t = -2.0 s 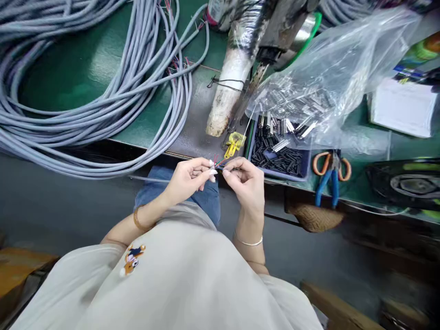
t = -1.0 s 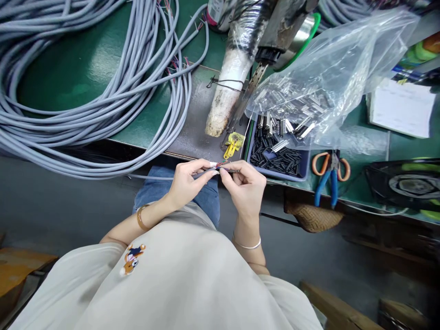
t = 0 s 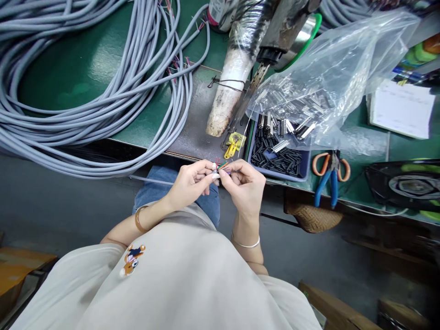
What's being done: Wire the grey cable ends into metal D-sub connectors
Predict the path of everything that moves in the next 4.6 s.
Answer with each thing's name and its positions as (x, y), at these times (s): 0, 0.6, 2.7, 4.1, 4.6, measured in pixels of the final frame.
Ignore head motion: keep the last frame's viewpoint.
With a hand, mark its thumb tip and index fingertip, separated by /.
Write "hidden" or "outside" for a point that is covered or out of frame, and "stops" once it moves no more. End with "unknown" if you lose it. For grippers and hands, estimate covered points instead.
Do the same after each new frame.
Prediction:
grey cable with stripped coloured wires: (208, 171) (203, 168) (209, 178) (196, 175) (203, 172)
bunch of grey cables with D-sub connectors: hidden hidden (70, 176) (170, 205) (171, 208)
left hand: (224, 177)/(217, 174) (221, 170)/(209, 170) (140, 178)/(139, 172) (152, 223)/(152, 222) (153, 225)/(153, 223)
right hand: (219, 170)/(222, 175) (245, 161)/(239, 169) (228, 171)/(229, 180) (224, 166)/(226, 173) (223, 163)/(226, 170)

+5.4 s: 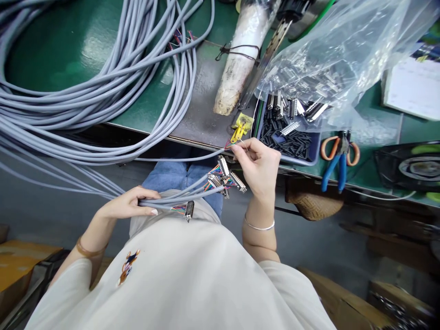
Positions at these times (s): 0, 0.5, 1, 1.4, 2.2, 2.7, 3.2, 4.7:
grey cable with stripped coloured wires: (210, 156) (210, 158) (208, 165) (208, 167) (215, 161) (221, 155) (217, 155) (219, 153)
bunch of grey cables with D-sub connectors: (177, 197) (176, 197) (178, 198) (178, 197) (182, 188) (186, 184) (160, 180) (160, 180)
left hand: (159, 212)/(160, 210) (160, 210)/(159, 208) (160, 211)/(162, 207) (161, 210)/(165, 204) (199, 193)/(202, 189) (229, 192)/(225, 191) (218, 170)/(206, 176) (236, 158)/(220, 156)
right hand: (232, 144)/(233, 154) (232, 147)/(233, 156) (232, 153)/(235, 164) (231, 156)/(238, 167) (234, 152)/(237, 162) (243, 145)/(243, 156) (237, 147)/(238, 155) (233, 149)/(228, 152)

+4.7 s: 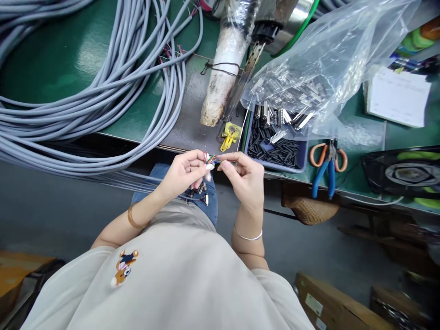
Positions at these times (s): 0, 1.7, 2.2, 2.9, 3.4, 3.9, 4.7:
grey cable with stripped coloured wires: (206, 162) (181, 177) (181, 176) (143, 167) (132, 161) (168, 167) (194, 172)
single grey cable with wired D-sub connector: hidden hidden hidden hidden (194, 205) (213, 200) (214, 179)
metal D-sub connector: hidden (301, 147) (289, 140) (279, 135) hidden hidden hidden
left hand: (221, 169)/(208, 165) (189, 182)/(180, 180) (191, 179)/(178, 174) (156, 173)/(137, 178) (135, 166)/(121, 175) unknown
right hand: (220, 159)/(217, 161) (304, 146)/(304, 146) unknown

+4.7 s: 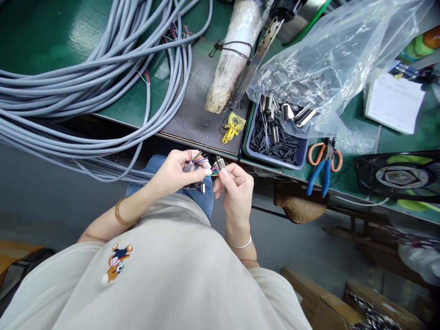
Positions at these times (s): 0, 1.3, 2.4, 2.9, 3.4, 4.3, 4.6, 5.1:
grey cable with stripped coloured wires: (195, 160) (195, 160) (199, 163) (201, 164) (201, 177) (171, 194) (177, 173) (201, 136)
single grey cable with wired D-sub connector: (215, 169) (212, 169) (216, 172) (220, 173) (216, 195) hidden hidden hidden
left hand: (212, 175)/(205, 171) (210, 168)/(199, 171) (218, 173)/(201, 173) (221, 180)/(210, 177) (218, 190)/(210, 185) (182, 208)/(178, 203) (184, 190)/(188, 182) (209, 138)/(201, 136)
right hand: (219, 168)/(218, 180) (226, 175)/(222, 171) (217, 170)/(214, 169) (226, 160)/(217, 173) (242, 177)/(222, 183) (146, 131)/(141, 137) (254, 154)/(251, 144) (301, 167)/(299, 171)

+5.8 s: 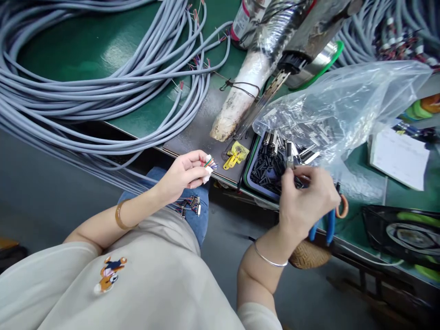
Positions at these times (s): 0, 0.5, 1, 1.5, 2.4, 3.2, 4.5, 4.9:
grey cable with stripped coloured wires: (207, 165) (206, 166) (208, 159) (209, 156) (210, 153) stops
metal D-sub connector: (290, 161) (299, 185) (226, 163) (227, 159) (226, 159) (229, 155) (226, 158) (228, 154)
left hand: (216, 172)/(210, 167) (218, 174)/(207, 171) (225, 165)/(211, 166) (225, 163)/(211, 163) (224, 162)/(213, 162) stops
right hand: (290, 170)/(290, 175) (333, 187)/(325, 196) (234, 176)/(232, 177) (227, 174)/(229, 176) (226, 174)/(227, 177) (226, 167)/(229, 169) (225, 169)/(228, 173) (226, 166)/(228, 168)

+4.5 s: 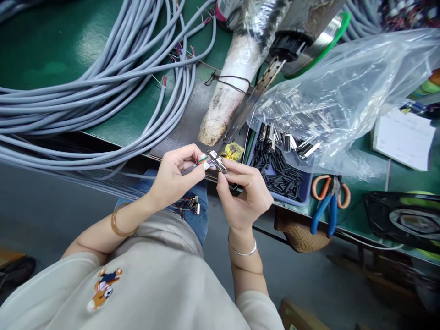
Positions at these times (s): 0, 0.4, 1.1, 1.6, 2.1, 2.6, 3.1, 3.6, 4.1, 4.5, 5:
grey cable with stripped coloured wires: (199, 161) (200, 158) (201, 161) (200, 158) (199, 161) (199, 176) (196, 179) (195, 177) (190, 190) (181, 191) (196, 188)
metal D-sub connector: (217, 162) (219, 159) (217, 162) (218, 158) (216, 161) (216, 179) (214, 185) (215, 179) (208, 181) (201, 181) (209, 179)
left hand: (214, 168)/(203, 170) (214, 165)/(204, 167) (214, 167)/(203, 168) (211, 162)/(205, 166) (208, 166)/(206, 170) (211, 181)/(203, 183) (212, 188)/(202, 184) (215, 189)/(200, 177) (198, 197)/(194, 194) (187, 195)/(185, 192) (209, 195)/(196, 188)
right hand: (218, 174)/(220, 179) (218, 170)/(220, 174) (217, 172)/(221, 181) (214, 168)/(217, 174) (213, 173)/(216, 180) (222, 187)/(220, 184) (241, 192)/(235, 195) (215, 193)/(219, 195) (214, 191)/(217, 195) (205, 194)/(207, 198) (213, 195)/(213, 187)

